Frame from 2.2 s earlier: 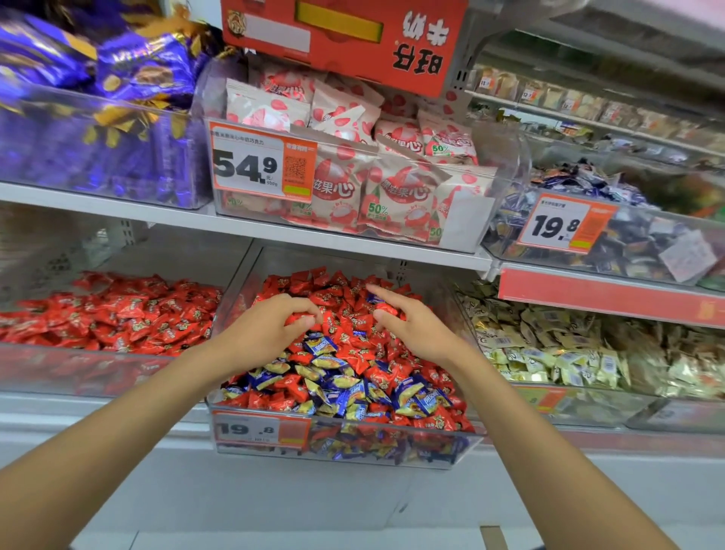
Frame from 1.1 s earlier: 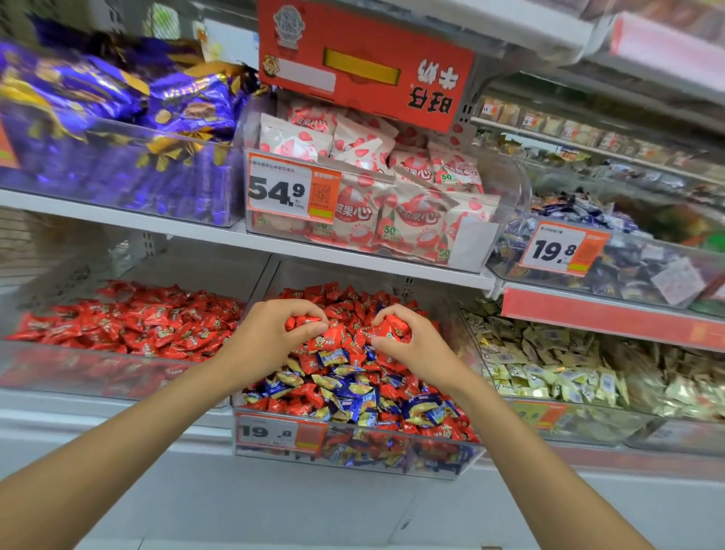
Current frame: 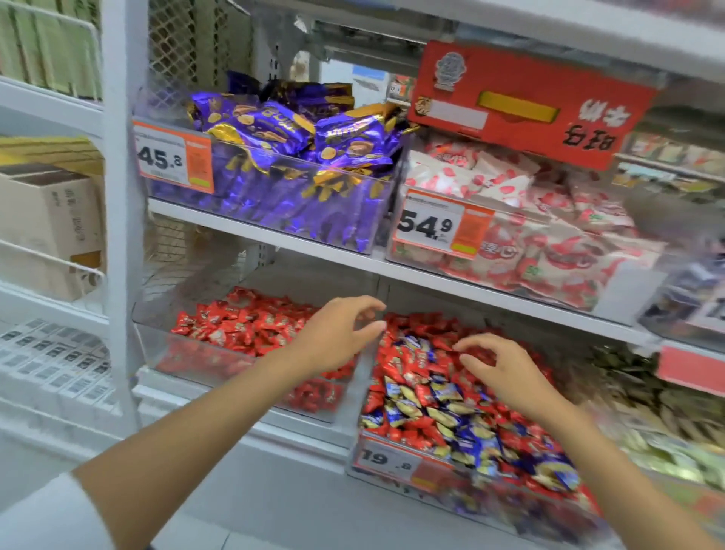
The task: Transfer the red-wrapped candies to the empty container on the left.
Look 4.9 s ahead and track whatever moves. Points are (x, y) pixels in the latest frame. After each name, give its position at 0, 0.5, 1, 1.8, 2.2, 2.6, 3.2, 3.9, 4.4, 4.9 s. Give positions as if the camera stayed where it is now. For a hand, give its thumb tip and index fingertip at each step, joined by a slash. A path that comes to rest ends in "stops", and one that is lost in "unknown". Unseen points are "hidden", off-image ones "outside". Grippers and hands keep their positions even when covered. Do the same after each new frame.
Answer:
bunch of red-wrapped candies: hidden hidden hidden (457, 388) (468, 359) (460, 366) (490, 391) (497, 407) (367, 335) hidden
bunch of red-wrapped candies: hidden hidden hidden (528, 415) (553, 393) (537, 423) (577, 398) (577, 400) (467, 357) hidden
left hand: (382, 327)/(383, 311) (479, 407)/(474, 400) (453, 350)/(470, 349) (477, 412)/(472, 393) (488, 374)/(482, 363) (474, 377)/(477, 367) (503, 396)/(519, 399) (523, 434)/(519, 417) (401, 358)/(397, 340) (252, 331)/(255, 297)
right hand: (459, 358)/(451, 353) (524, 384)/(516, 376) (492, 395)/(505, 392) (503, 422)/(501, 422) (528, 396)/(537, 394) (512, 437)/(521, 426) (548, 407)/(555, 395) (551, 407)/(553, 397) (439, 367)/(447, 360) (287, 332)/(297, 300)

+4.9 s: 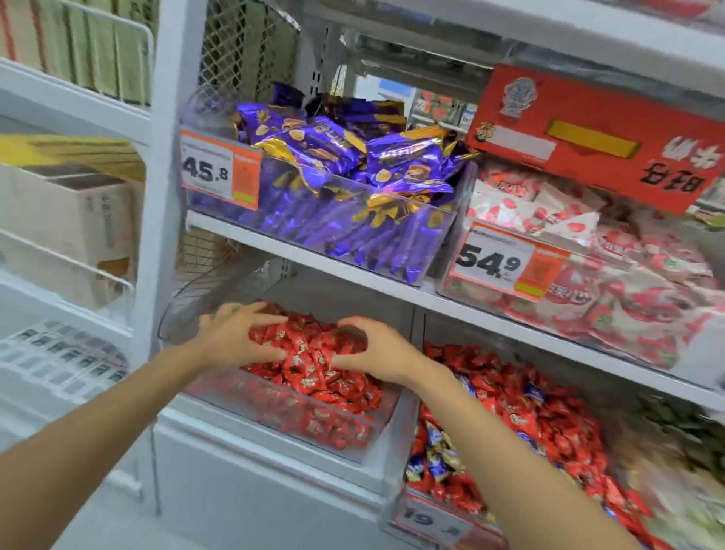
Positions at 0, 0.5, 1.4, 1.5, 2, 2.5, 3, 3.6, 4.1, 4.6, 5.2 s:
bunch of red-wrapped candies: hidden hidden (502, 392) (496, 389) (492, 397) (487, 396) (481, 414) (474, 415) (475, 423) (486, 409) (478, 403)
bunch of red-wrapped candies: hidden hidden (554, 400) (567, 406) (572, 420) (578, 423) (597, 431) (602, 456) (568, 445) (579, 453) (543, 425)
left hand: (293, 359)/(294, 319) (529, 419)/(530, 399) (513, 397)/(516, 390) (511, 394)/(521, 382) (510, 410)/(503, 410) (494, 380)/(507, 384) (508, 438)/(492, 432) (496, 442)/(490, 443) (495, 448)/(488, 432) (501, 423)/(496, 430) (497, 424)/(486, 417)
right hand: (329, 362)/(337, 326) (587, 461)/(577, 445) (537, 407)/(532, 390) (550, 411)/(546, 396) (550, 409)/(537, 416) (559, 427)/(556, 425) (563, 426)/(558, 432) (568, 457)/(579, 469) (538, 452)/(534, 448) (548, 461)/(559, 465) (523, 434)/(506, 407)

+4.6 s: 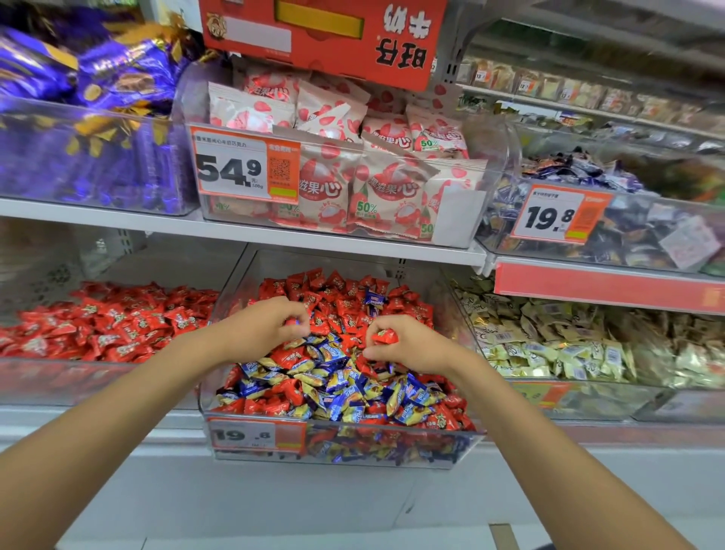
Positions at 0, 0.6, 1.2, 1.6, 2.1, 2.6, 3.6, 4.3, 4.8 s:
bunch of red-wrapped candies: (294, 323) (287, 319) (288, 309) (105, 290) hidden hidden hidden hidden hidden
bunch of red-wrapped candies: (384, 337) (363, 323) (379, 308) (220, 295) hidden hidden hidden hidden hidden
bunch of red-wrapped candies: hidden hidden hidden hidden hidden hidden (296, 298) (331, 323) (321, 308)
bunch of red-wrapped candies: hidden hidden hidden hidden hidden hidden (354, 304) (404, 305) (379, 318)
left hand: (311, 331)/(306, 339) (308, 333)/(297, 330) (310, 322)/(309, 305) (142, 301)/(128, 292) (72, 317)/(67, 297) (316, 324)/(316, 298) (315, 304)/(312, 302) (343, 330)/(341, 308) (345, 317)/(323, 316)
right hand: (361, 352)/(368, 352) (343, 336)/(333, 318) (356, 314)/(354, 311) (190, 312)/(196, 306) (124, 331)/(132, 288) (380, 339)/(375, 328) (339, 312)/(339, 295) (390, 309)/(380, 303) (363, 324)/(357, 315)

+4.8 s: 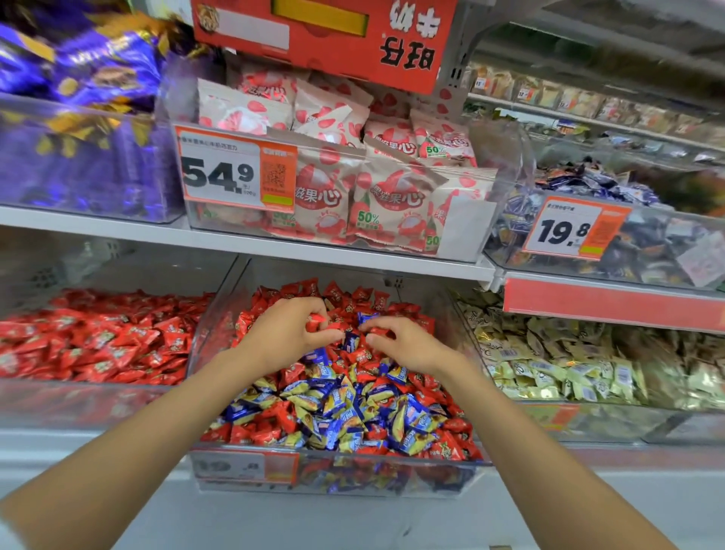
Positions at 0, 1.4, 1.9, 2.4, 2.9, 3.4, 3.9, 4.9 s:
bunch of red-wrapped candies: (318, 323) (276, 328) (8, 306) hidden hidden hidden hidden hidden
bunch of red-wrapped candies: (379, 332) (375, 338) (140, 296) hidden hidden hidden hidden hidden
bunch of red-wrapped candies: hidden hidden hidden hidden hidden (263, 360) (277, 358) (334, 312)
left hand: (344, 332)/(321, 332) (303, 336)/(296, 339) (49, 310)/(32, 309) (132, 309)/(159, 290) (307, 436)/(308, 419) (277, 367)/(293, 364) (299, 361)/(300, 365) (351, 315)/(331, 328)
right hand: (363, 339)/(356, 329) (352, 357)/(353, 350) (110, 317)/(122, 300) (241, 310)/(236, 298) (401, 377)/(392, 374) (371, 366)/(361, 361) (328, 326)/(325, 302) (362, 349)/(365, 342)

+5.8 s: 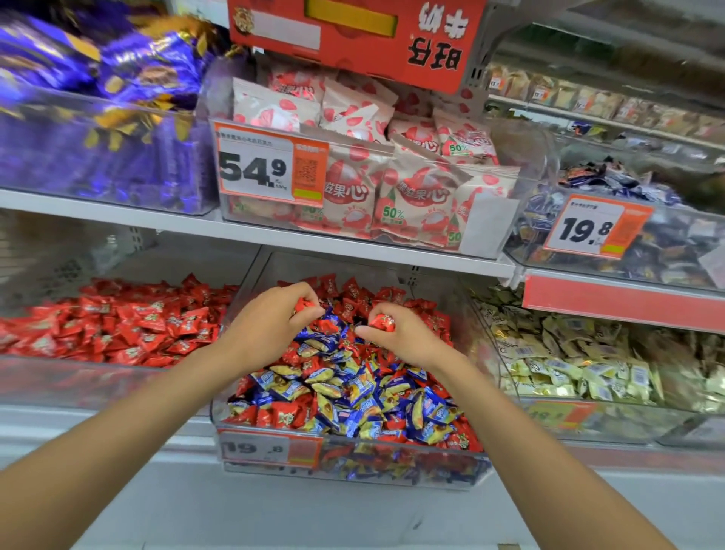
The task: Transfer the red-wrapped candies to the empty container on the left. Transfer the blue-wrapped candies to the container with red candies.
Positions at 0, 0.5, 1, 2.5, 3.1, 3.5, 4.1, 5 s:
bunch of red-wrapped candies: (304, 306) (285, 293) (69, 265) hidden hidden hidden hidden hidden
bunch of red-wrapped candies: (382, 322) (383, 322) (167, 277) hidden hidden hidden hidden hidden
bunch of red-wrapped candies: hidden hidden hidden (337, 297) (318, 315) (328, 319) (378, 345) (359, 320)
bunch of red-wrapped candies: hidden hidden hidden (383, 299) (399, 310) (415, 318) (448, 313) (424, 326)
left hand: (324, 305)/(319, 310) (305, 291)/(301, 302) (79, 256)/(69, 267) (344, 298)/(338, 281) (341, 333)/(322, 327) (344, 326)/(356, 309) (396, 355)/(399, 349) (380, 323)/(381, 330)
right hand: (356, 328)/(366, 326) (360, 318)/(364, 324) (136, 291)/(154, 284) (371, 304)/(372, 285) (387, 314)/(384, 299) (410, 316)/(397, 309) (425, 305)/(429, 317) (408, 340)/(420, 336)

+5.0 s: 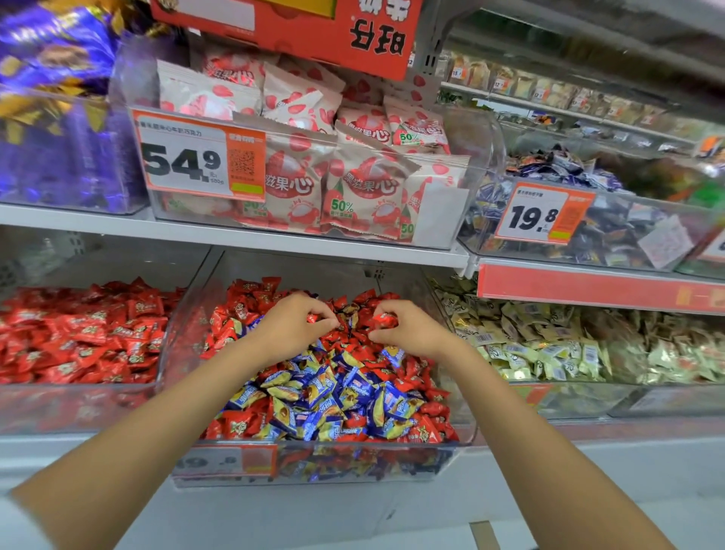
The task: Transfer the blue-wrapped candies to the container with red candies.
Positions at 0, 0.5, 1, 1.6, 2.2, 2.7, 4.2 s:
bunch of red-wrapped candies: (316, 319) (333, 336) (252, 313) outside hidden hidden hidden
bunch of red-wrapped candies: (383, 321) (409, 317) (341, 330) (66, 307) hidden hidden hidden
bunch of red-wrapped candies: hidden hidden hidden hidden hidden (396, 330) (328, 344)
left hand: (338, 320)/(340, 328) (344, 348)/(348, 340) (289, 327)/(285, 326) outside/(3, 290) (323, 342)/(328, 316) (412, 350)/(403, 314) (332, 358)/(343, 326)
right hand: (368, 335)/(379, 331) (388, 328)/(389, 324) (315, 345)/(312, 339) (46, 338)/(53, 300) (430, 363)/(443, 344) (429, 365)/(447, 316) (371, 324)/(359, 314)

